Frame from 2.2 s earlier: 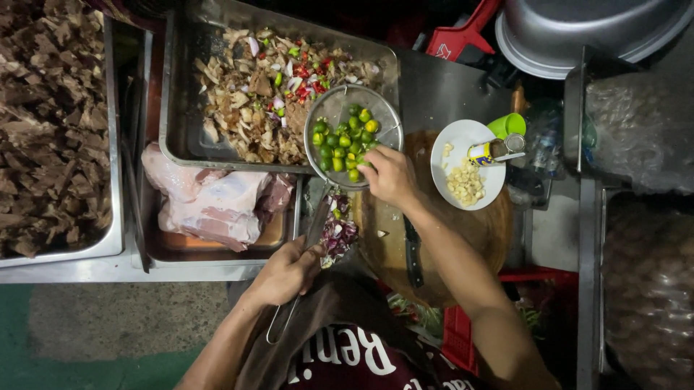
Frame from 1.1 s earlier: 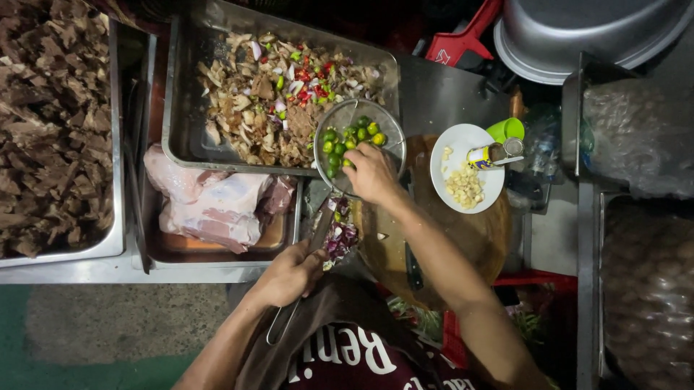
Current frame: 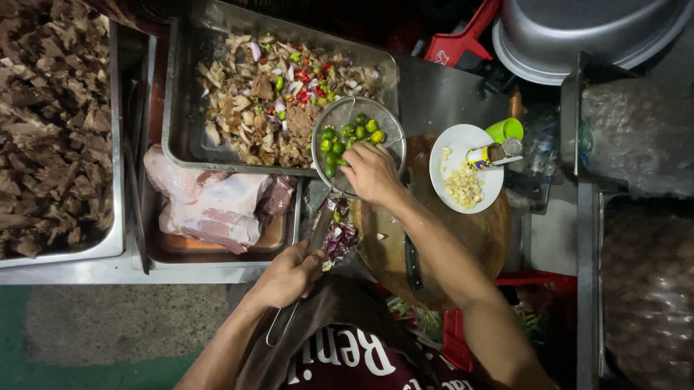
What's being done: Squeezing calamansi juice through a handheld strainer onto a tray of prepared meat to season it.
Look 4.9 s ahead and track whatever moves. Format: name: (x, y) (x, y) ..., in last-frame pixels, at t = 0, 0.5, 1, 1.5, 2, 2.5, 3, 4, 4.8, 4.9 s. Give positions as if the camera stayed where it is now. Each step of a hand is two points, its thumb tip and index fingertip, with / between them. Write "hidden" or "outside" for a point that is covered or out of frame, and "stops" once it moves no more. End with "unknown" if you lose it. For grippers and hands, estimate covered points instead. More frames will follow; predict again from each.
bunch of green and yellow calamansi: (349, 143) (350, 142) (348, 144) (347, 153) (349, 161) (347, 155) (350, 149) (355, 144) (348, 145) (344, 146)
right hand: (341, 167)/(347, 160) (340, 169)/(353, 168) (341, 166)/(351, 157) (342, 162)/(342, 149) (339, 158)/(349, 152) (340, 151)/(350, 153) (334, 167)/(327, 159) (334, 170)/(348, 167) (327, 163)/(349, 124) (330, 155)/(344, 127)

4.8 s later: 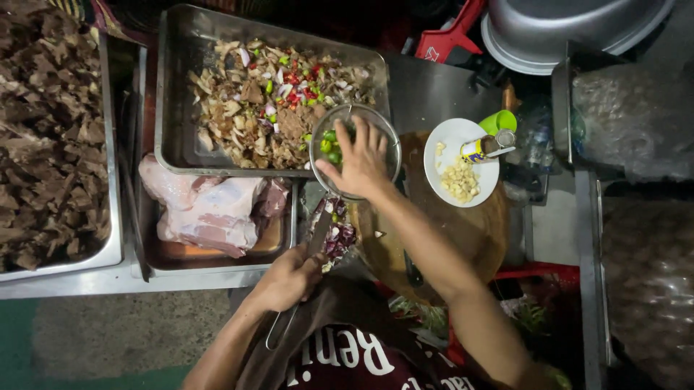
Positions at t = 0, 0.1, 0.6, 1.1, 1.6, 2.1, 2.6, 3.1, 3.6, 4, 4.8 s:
metal mesh strainer with long handle: (354, 157) (349, 158) (340, 137) (307, 91) (300, 83) (281, 86) (275, 91) (315, 105) (318, 109) (287, 100) (283, 105)
bunch of green and yellow calamansi: (339, 144) (335, 145) (330, 128) (303, 94) (295, 88) (293, 87) (287, 93) (310, 103) (316, 105) (297, 103) (293, 108)
left hand: (321, 257)/(323, 274) (318, 256)/(319, 275) (313, 249)/(314, 265) (303, 211)/(303, 226) (300, 197)/(301, 209) (287, 198)/(296, 210) (285, 206)/(292, 217) (309, 215)/(312, 237) (307, 215)/(313, 232) (289, 208)/(297, 228) (284, 209)/(291, 221)
right hand: (319, 162)/(339, 123) (322, 155)/(335, 126) (318, 131)/(327, 126) (287, 85)/(297, 89) (291, 108)/(283, 60) (368, 125)/(370, 130) (371, 143)/(371, 139) (322, 134)/(318, 128) (311, 145)/(317, 141) (378, 139)/(380, 135) (359, 133)/(356, 123)

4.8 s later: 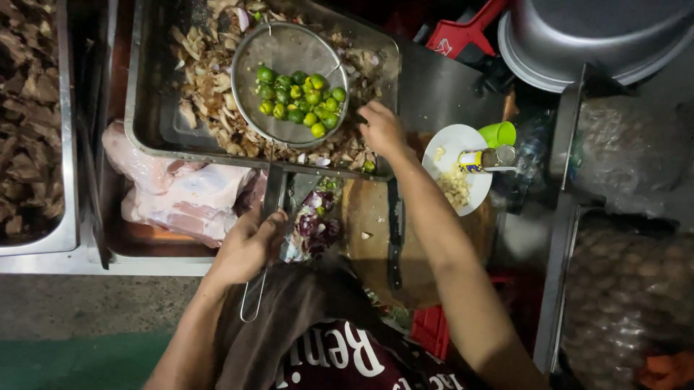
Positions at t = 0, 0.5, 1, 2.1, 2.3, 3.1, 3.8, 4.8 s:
metal mesh strainer with long handle: (290, 94) (270, 89) (280, 91) (286, 97) (278, 87) (287, 96) (314, 115) (299, 106)
bunch of green and yellow calamansi: (300, 100) (283, 93) (290, 94) (294, 103) (289, 91) (295, 97) (301, 88) (286, 81)
single green calamansi: (369, 166) (369, 166) hidden (301, 62) (289, 60) (296, 65) hidden hidden
left hand: (277, 213)/(283, 227) (268, 214)/(273, 229) (277, 214)/(278, 229) (274, 221)/(278, 226) (270, 215)/(274, 223) (279, 206)/(286, 216) (305, 226)/(296, 244) (300, 227)/(296, 245)
right hand: (361, 126)/(359, 114) (364, 123)/(368, 121) (372, 167)/(374, 163) (366, 94)/(363, 96) (361, 158)/(363, 152) (318, 111)/(329, 81) (307, 95)/(313, 87) (266, 99)/(268, 59)

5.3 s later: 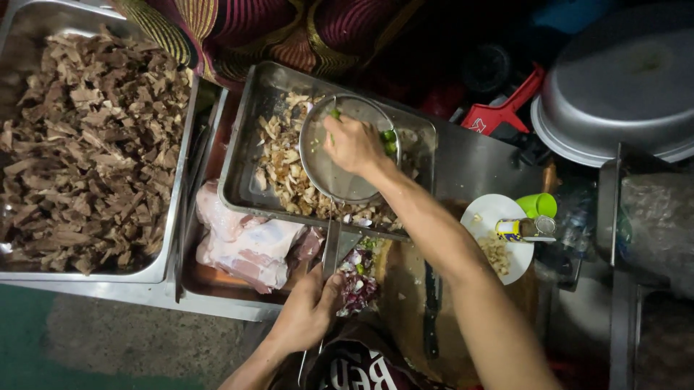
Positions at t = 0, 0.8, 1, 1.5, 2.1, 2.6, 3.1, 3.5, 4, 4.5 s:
metal mesh strainer with long handle: (348, 155) (335, 152) (344, 154) (340, 137) (351, 128) (363, 129) (293, 123) (313, 131) (346, 143) (360, 152)
bunch of green and yellow calamansi: (352, 136) (334, 139) (333, 140) (329, 134) (340, 131) (359, 135) (301, 127) (318, 133) (349, 146) (352, 153)
single green calamansi: hidden hidden hidden (422, 146) (422, 146) (422, 146) (422, 146) (428, 137) (437, 124) hidden
left hand: (339, 274)/(336, 290) (334, 271)/(332, 284) (339, 273)/(333, 289) (338, 272)/(339, 282) (346, 262)/(349, 275) (353, 252)/(355, 264) (295, 249)/(300, 256) (304, 251)/(309, 258) (329, 247)/(332, 255) (352, 255)/(342, 266)
right hand: (332, 132)/(327, 130) (322, 165)/(333, 114) (325, 156)/(330, 130) (315, 133)/(320, 127) (330, 109)/(340, 121) (369, 107)/(360, 85) (438, 156)/(432, 157) (410, 133)/(415, 140) (406, 139)/(412, 128) (342, 174)/(363, 131)

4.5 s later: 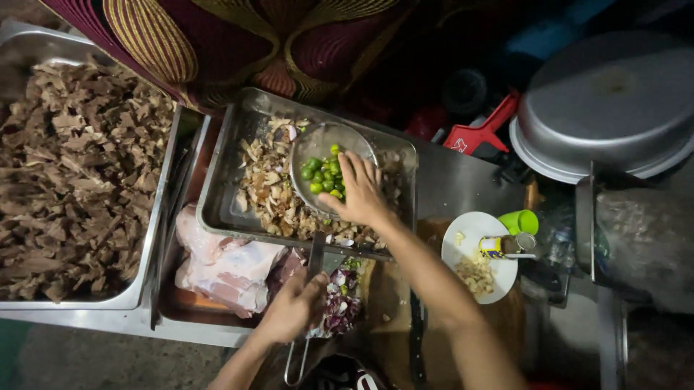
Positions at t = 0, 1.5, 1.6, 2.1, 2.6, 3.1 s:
metal mesh strainer with long handle: (333, 174) (339, 182) (344, 184) (333, 178) (329, 182) (327, 180)
left hand: (326, 276)/(316, 288) (326, 288)/(330, 298) (327, 292)/(328, 303) (325, 290)/(313, 317) (321, 291)/(320, 303) (316, 288)/(317, 301)
right hand: (319, 195)/(339, 153) (321, 180)/(332, 147) (313, 189)/(323, 145) (310, 175)/(313, 175) (310, 173)/(316, 183) (301, 190)/(302, 164)

